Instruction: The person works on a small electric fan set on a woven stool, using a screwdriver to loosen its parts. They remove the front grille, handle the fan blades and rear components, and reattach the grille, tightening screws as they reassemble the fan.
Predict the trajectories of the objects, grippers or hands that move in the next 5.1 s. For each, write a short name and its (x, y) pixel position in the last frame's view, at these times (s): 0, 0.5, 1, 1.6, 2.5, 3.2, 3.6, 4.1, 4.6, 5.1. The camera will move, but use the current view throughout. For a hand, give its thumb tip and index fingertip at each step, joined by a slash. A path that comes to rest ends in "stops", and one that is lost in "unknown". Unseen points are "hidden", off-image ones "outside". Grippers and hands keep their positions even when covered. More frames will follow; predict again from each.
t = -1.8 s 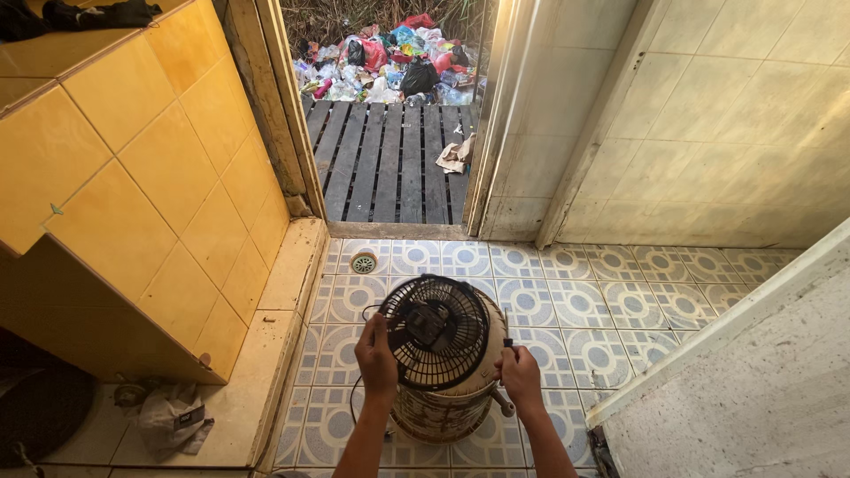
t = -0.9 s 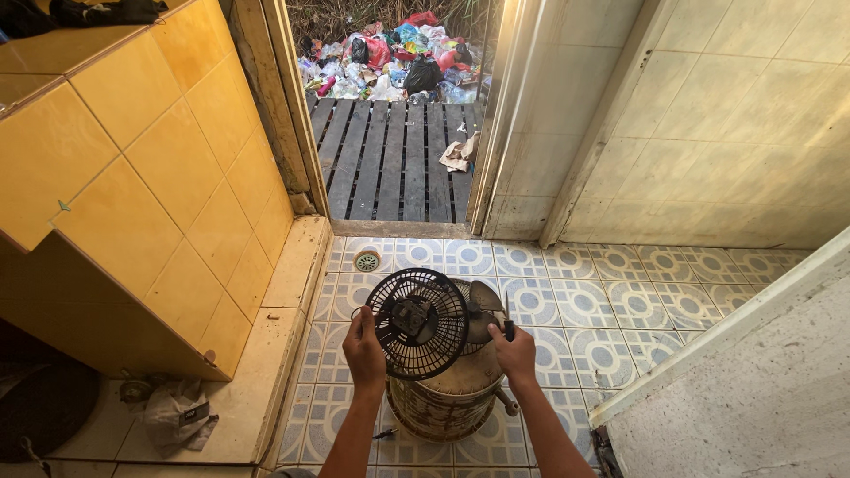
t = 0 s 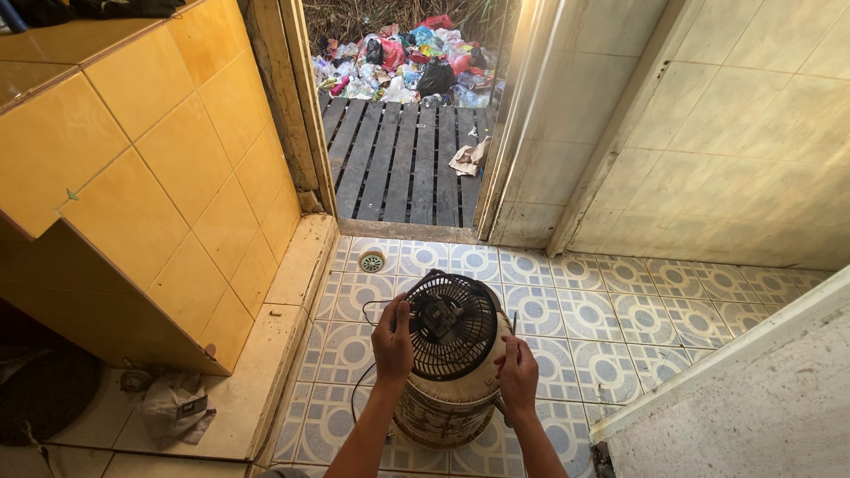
black fan grille with motor and stand: (448, 325) (451, 333) (452, 332) (447, 329) (420, 334) (435, 339) (447, 337) (445, 340) (433, 349) (431, 350)
black-handled screwdriver: (513, 335) (509, 346) (512, 344) (510, 344) (481, 328) (482, 340) (511, 342) (496, 338) (475, 342) (507, 350)
left hand: (403, 303)/(405, 294) (404, 314)/(407, 309) (407, 315)/(407, 314) (396, 313)/(403, 309) (385, 327)/(384, 316) (424, 327)/(416, 316) (458, 332)/(446, 313) (454, 334)/(458, 314) (442, 310)/(448, 313) (418, 299)/(435, 307)
right hand: (512, 338)/(499, 337) (504, 340)/(497, 337) (511, 343)/(495, 342) (491, 339)/(486, 333) (468, 324)/(470, 308) (473, 339)/(474, 317) (498, 343)/(497, 333) (483, 341)/(475, 331) (459, 344)/(469, 331) (489, 348)/(492, 341)

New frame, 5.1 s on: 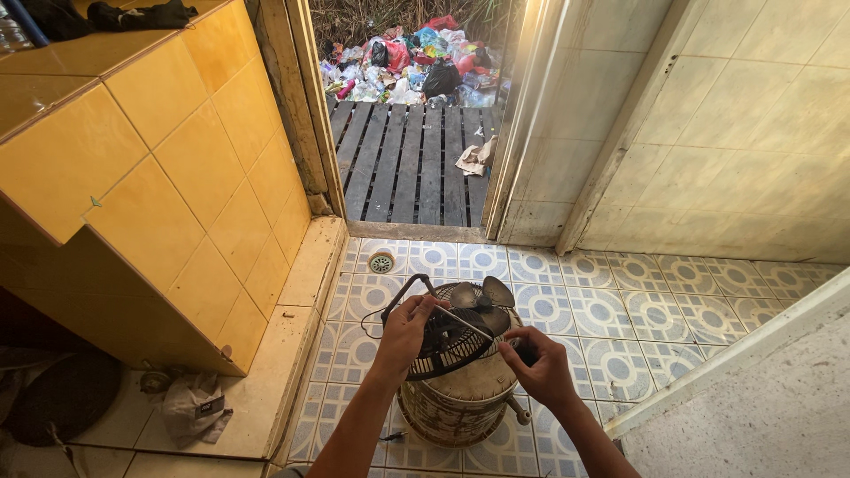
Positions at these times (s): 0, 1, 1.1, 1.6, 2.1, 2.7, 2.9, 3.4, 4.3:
black-handled screwdriver: (518, 348) (497, 339) (497, 339) (495, 341) (509, 322) (507, 330) (514, 336) (501, 345) (495, 330)
left hand: (429, 298)/(445, 306) (416, 286)/(428, 303) (413, 272)/(427, 289) (459, 312)/(469, 296) (470, 325)/(470, 319) (469, 334)/(475, 327) (468, 340)/(476, 335) (469, 352)/(477, 324) (450, 315)/(447, 323)
right hand: (500, 346)/(503, 339) (482, 339)/(479, 324) (482, 339)/(481, 325) (483, 343)/(481, 326) (510, 323)/(505, 327) (497, 329)/(493, 334) (509, 342)/(506, 325) (499, 348)/(500, 339) (510, 333)/(511, 323)

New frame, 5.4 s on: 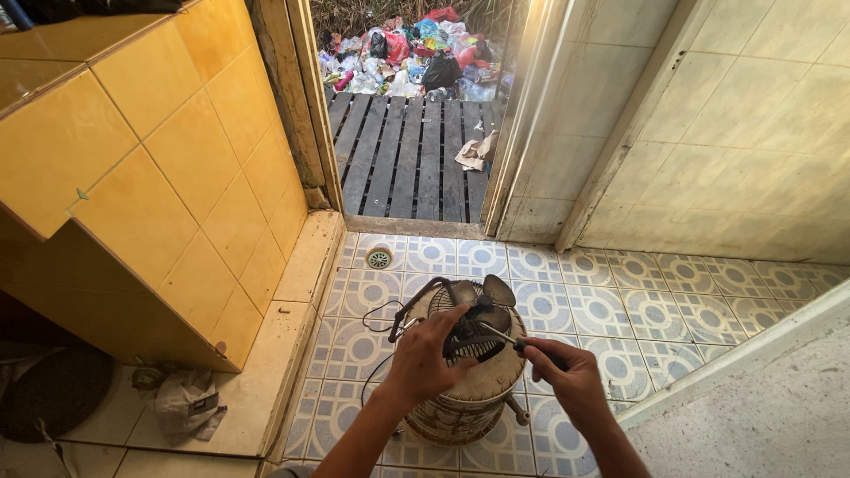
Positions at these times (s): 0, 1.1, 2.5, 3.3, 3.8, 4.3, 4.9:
black-handled screwdriver: (523, 345) (531, 339) (510, 304) (512, 314) (507, 305) (492, 297) (499, 302)
left hand: (473, 361)/(464, 307) (446, 339)/(474, 309) (447, 332)/(466, 298) (448, 331)/(466, 297) (445, 332)/(463, 297) (443, 328)/(460, 293) (446, 337)/(463, 295)
right hand: (530, 353)/(522, 341) (528, 343)/(522, 336) (499, 318)/(507, 307) (530, 301)/(526, 293) (523, 300)/(523, 278) (502, 284)/(515, 258) (516, 298)/(530, 275)

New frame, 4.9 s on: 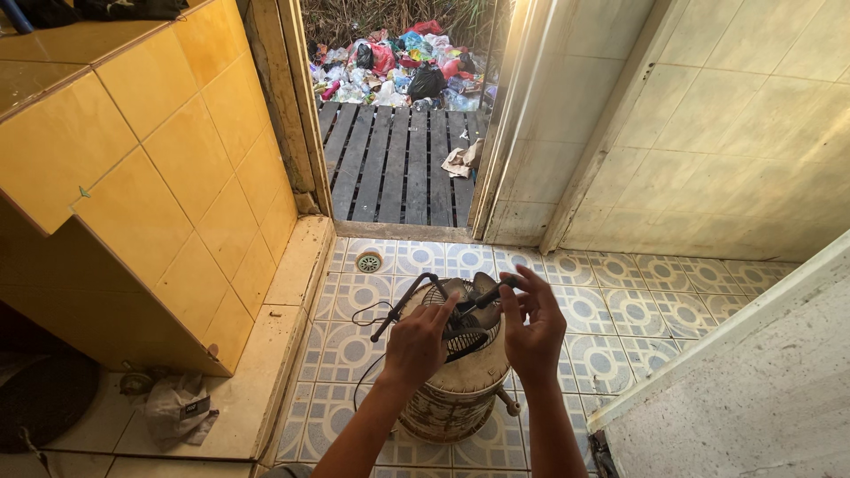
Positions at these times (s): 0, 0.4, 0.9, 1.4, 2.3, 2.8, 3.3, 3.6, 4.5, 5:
black fan grille with motor and stand: (458, 340) (459, 339) (456, 341) (458, 337) (458, 334) (462, 342) (459, 345) (437, 338) (443, 342) (444, 345)
black-handled screwdriver: (489, 296) (485, 299) (485, 293) (501, 304) (491, 305) (513, 325) (509, 356) (492, 355) (483, 370) hidden
left hand: (438, 333)/(454, 291) (461, 316)/(463, 301) (458, 316)/(462, 310) (467, 340)/(466, 316) (473, 345)/(445, 281) (458, 350)/(456, 289) (439, 331)/(458, 297) (416, 317)/(436, 289) (427, 330)/(452, 298) (435, 344)/(462, 306)
right hand: (505, 292)/(517, 270) (491, 290)/(499, 275) (492, 288)/(498, 267) (520, 304)/(521, 290) (487, 296)/(507, 298) (511, 323)/(521, 317) (514, 362)/(503, 371) (495, 364)/(487, 368) (483, 349)/(492, 360) (461, 345)/(466, 340)

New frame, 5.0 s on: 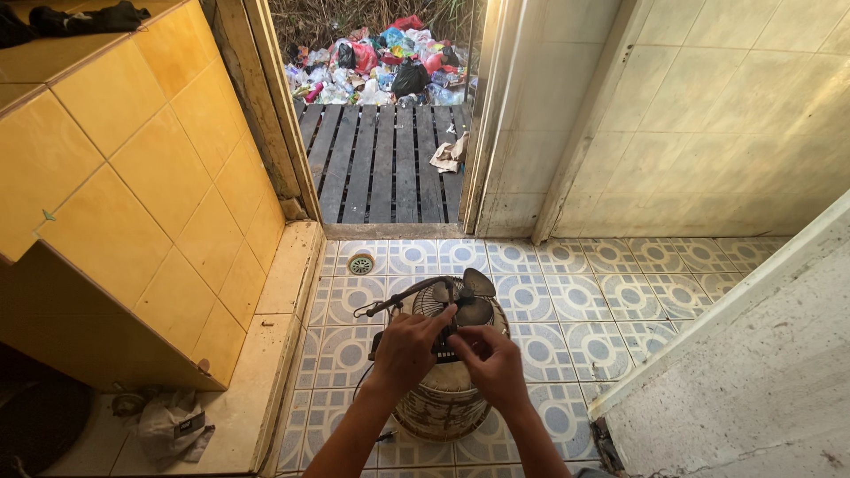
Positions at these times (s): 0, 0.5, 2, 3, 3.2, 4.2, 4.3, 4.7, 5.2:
black fan grille with motor and stand: (437, 344) (439, 341) (434, 336) (418, 341) stops
black-handled screwdriver: hidden hidden (494, 356) (500, 371) (494, 377) (501, 374) (503, 372) (509, 356) (510, 349)
left hand: (429, 343)/(452, 303) (434, 335)/(445, 314) (433, 347)/(429, 315) (450, 360)/(428, 326) (449, 358)/(444, 334) (456, 363)/(453, 343) (456, 362)/(453, 342) (460, 355)/(457, 337) (457, 352)/(454, 336)
right hand: (455, 343)/(459, 337) (454, 335)/(461, 334) (472, 363)/(498, 372) (500, 391)/(495, 377) (500, 393)/(493, 371) (509, 388)/(499, 367) (512, 388)/(502, 366) (520, 371)/(507, 347) (519, 361)/(510, 341)

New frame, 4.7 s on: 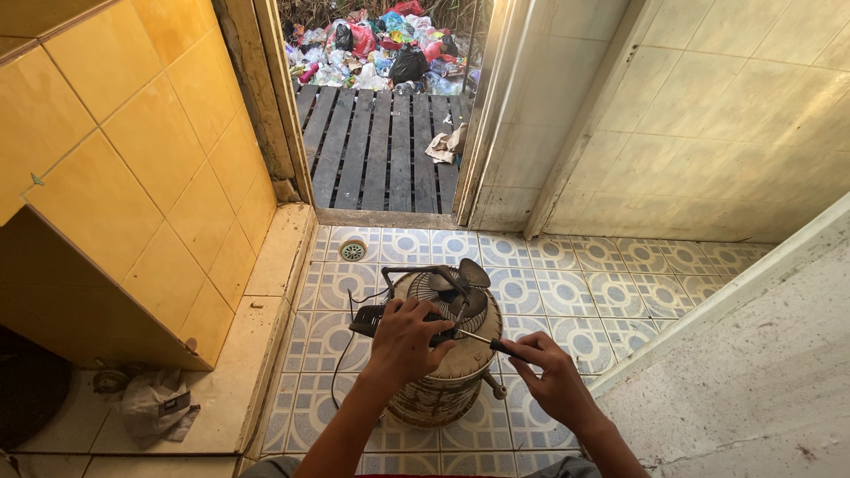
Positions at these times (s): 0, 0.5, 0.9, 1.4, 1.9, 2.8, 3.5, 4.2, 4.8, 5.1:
right hand: (510, 361)/(499, 338) (509, 352)/(502, 332) (507, 354)/(500, 334) (507, 350)/(499, 334) (507, 337)/(502, 347) (506, 357)/(492, 340) (508, 346)/(497, 344) (509, 343)/(498, 343) (505, 350)/(496, 343) (503, 336)/(500, 365)

